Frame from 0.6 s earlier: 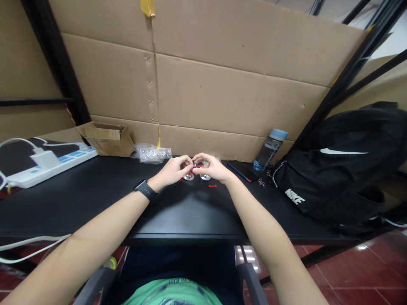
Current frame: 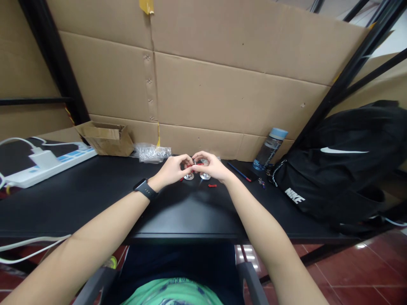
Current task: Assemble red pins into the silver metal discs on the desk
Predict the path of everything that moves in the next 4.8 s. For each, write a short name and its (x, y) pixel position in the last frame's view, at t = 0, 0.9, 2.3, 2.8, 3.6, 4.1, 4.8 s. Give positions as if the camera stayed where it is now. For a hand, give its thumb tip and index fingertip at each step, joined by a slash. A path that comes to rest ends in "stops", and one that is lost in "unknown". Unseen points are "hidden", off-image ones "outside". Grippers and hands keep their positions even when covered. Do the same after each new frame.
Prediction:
silver metal disc with red pins: (194, 163) (194, 166) (196, 170) (196, 171) (196, 170) (196, 167) (199, 166)
left hand: (194, 168)/(193, 167) (193, 170)/(193, 171) (193, 174)/(193, 176) (192, 175)/(193, 177) (193, 172)/(192, 173) (193, 171)/(193, 173) (174, 164)/(174, 157)
right hand: (193, 168)/(193, 159) (192, 172)/(192, 164) (192, 178)/(191, 171) (195, 179)/(191, 173) (192, 179)/(191, 171) (195, 177)/(193, 166) (196, 174)/(195, 163)

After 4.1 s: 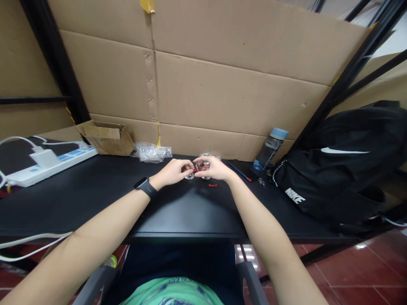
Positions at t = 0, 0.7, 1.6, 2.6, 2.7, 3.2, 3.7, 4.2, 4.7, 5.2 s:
silver metal disc with red pins: (196, 167) (199, 166) (199, 164) (209, 156) (209, 156) (207, 158) (204, 165) (201, 170) stops
small clear plastic bag: (161, 152) (161, 152) (154, 137) (203, 190) (204, 190) (201, 192) (199, 192) stops
left hand: (193, 171)/(193, 172) (174, 164)/(174, 156) (159, 144)/(156, 132) (195, 193)/(198, 194) (197, 197)/(196, 195) (195, 199)/(202, 194) (196, 197)/(202, 191) (188, 194)/(205, 191) (188, 194)/(206, 189) (187, 193)/(201, 193)
right hand: (196, 177)/(193, 165) (196, 174)/(195, 163) (196, 174)/(195, 163) (206, 163)/(206, 152) (206, 163)/(206, 152) (205, 167)/(204, 156) (202, 174)/(199, 164) (200, 181)/(196, 170) stops

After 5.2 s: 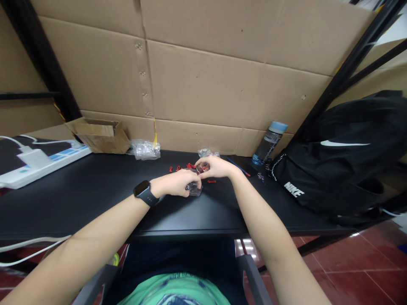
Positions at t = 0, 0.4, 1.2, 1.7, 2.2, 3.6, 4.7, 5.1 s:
left hand: (186, 190)/(200, 190) (186, 190)/(199, 190) (200, 188)/(199, 186) (199, 187)/(199, 185) (201, 184)/(196, 187) (196, 192)/(200, 189) (195, 191)/(200, 188) (192, 186)/(192, 188)
right hand: (199, 179)/(195, 169) (199, 182)/(194, 171) (201, 180)/(197, 170) (202, 180)/(197, 170) (202, 181)/(197, 170) (200, 186)/(200, 180) (198, 180)/(194, 180) (198, 181)/(196, 181)

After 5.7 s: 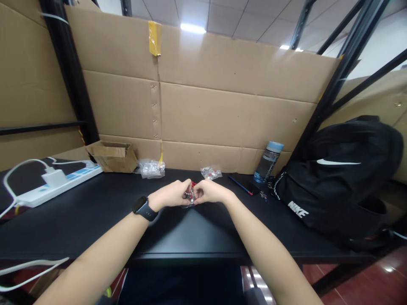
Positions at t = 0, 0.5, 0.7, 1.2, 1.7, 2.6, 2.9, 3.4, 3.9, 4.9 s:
left hand: (188, 204)/(189, 193) (188, 206)/(193, 200) (194, 206)/(198, 195) (196, 205)/(198, 193) (196, 203)/(196, 191) (194, 204)/(195, 194) (193, 203)/(195, 194) (192, 202)/(194, 192) (194, 201)/(195, 191) (190, 205)/(193, 201)

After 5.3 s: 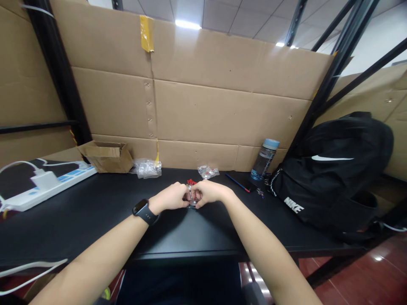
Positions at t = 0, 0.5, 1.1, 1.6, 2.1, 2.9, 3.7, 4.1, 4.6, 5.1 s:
silver metal disc with red pins: (199, 195) (201, 194) (201, 192) (202, 191) (203, 191) (199, 189) (197, 189) stops
left hand: (187, 203)/(188, 204) (186, 203)/(187, 203) (188, 203)/(186, 202) (187, 198)/(186, 200) (194, 196)/(193, 198) (193, 199)/(199, 191) (191, 200)/(195, 188) (192, 201)/(193, 188) (194, 202)/(195, 189) (195, 202)/(193, 187)
right hand: (199, 210)/(195, 200) (200, 208)/(197, 203) (202, 204)/(198, 201) (203, 203)/(199, 200) (201, 206)/(199, 199) (196, 204)/(195, 190) (196, 202)/(192, 190) (194, 196)/(192, 184) (197, 199)/(192, 189) (196, 192)/(194, 185)

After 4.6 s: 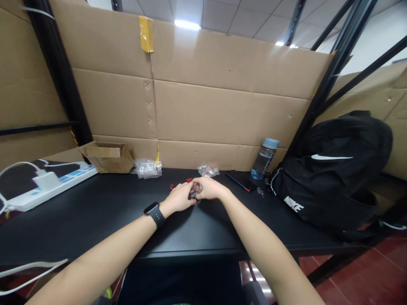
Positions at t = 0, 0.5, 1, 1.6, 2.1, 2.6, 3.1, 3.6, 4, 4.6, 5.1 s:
silver metal disc with red pins: (196, 188) (195, 189) (198, 186) (195, 186) (197, 185) (195, 183) (198, 179) (198, 178) (195, 182) (197, 176) (196, 175)
small clear plastic bag: (194, 194) (193, 194) (198, 193) (195, 186) (195, 186) (194, 179) (196, 175) (194, 171) (194, 176) (195, 171) (194, 169)
left hand: (194, 201)/(195, 189) (195, 202)/(193, 187) (189, 189)/(197, 186) (191, 187)/(192, 188) (193, 187)/(193, 177) (189, 178)/(185, 168) (194, 184)/(191, 165) (195, 180)/(196, 177) (192, 179)/(193, 175) (192, 180)/(192, 171) (190, 175)/(190, 169)
right hand: (197, 199)/(193, 188) (196, 192)/(195, 185) (202, 183)/(198, 181) (201, 192)/(199, 188) (199, 183)/(197, 184) (200, 180)/(201, 167) (201, 173)/(204, 168) (199, 170)/(196, 166) (196, 175)/(194, 173) (198, 170)/(197, 166) (198, 170)/(197, 167)

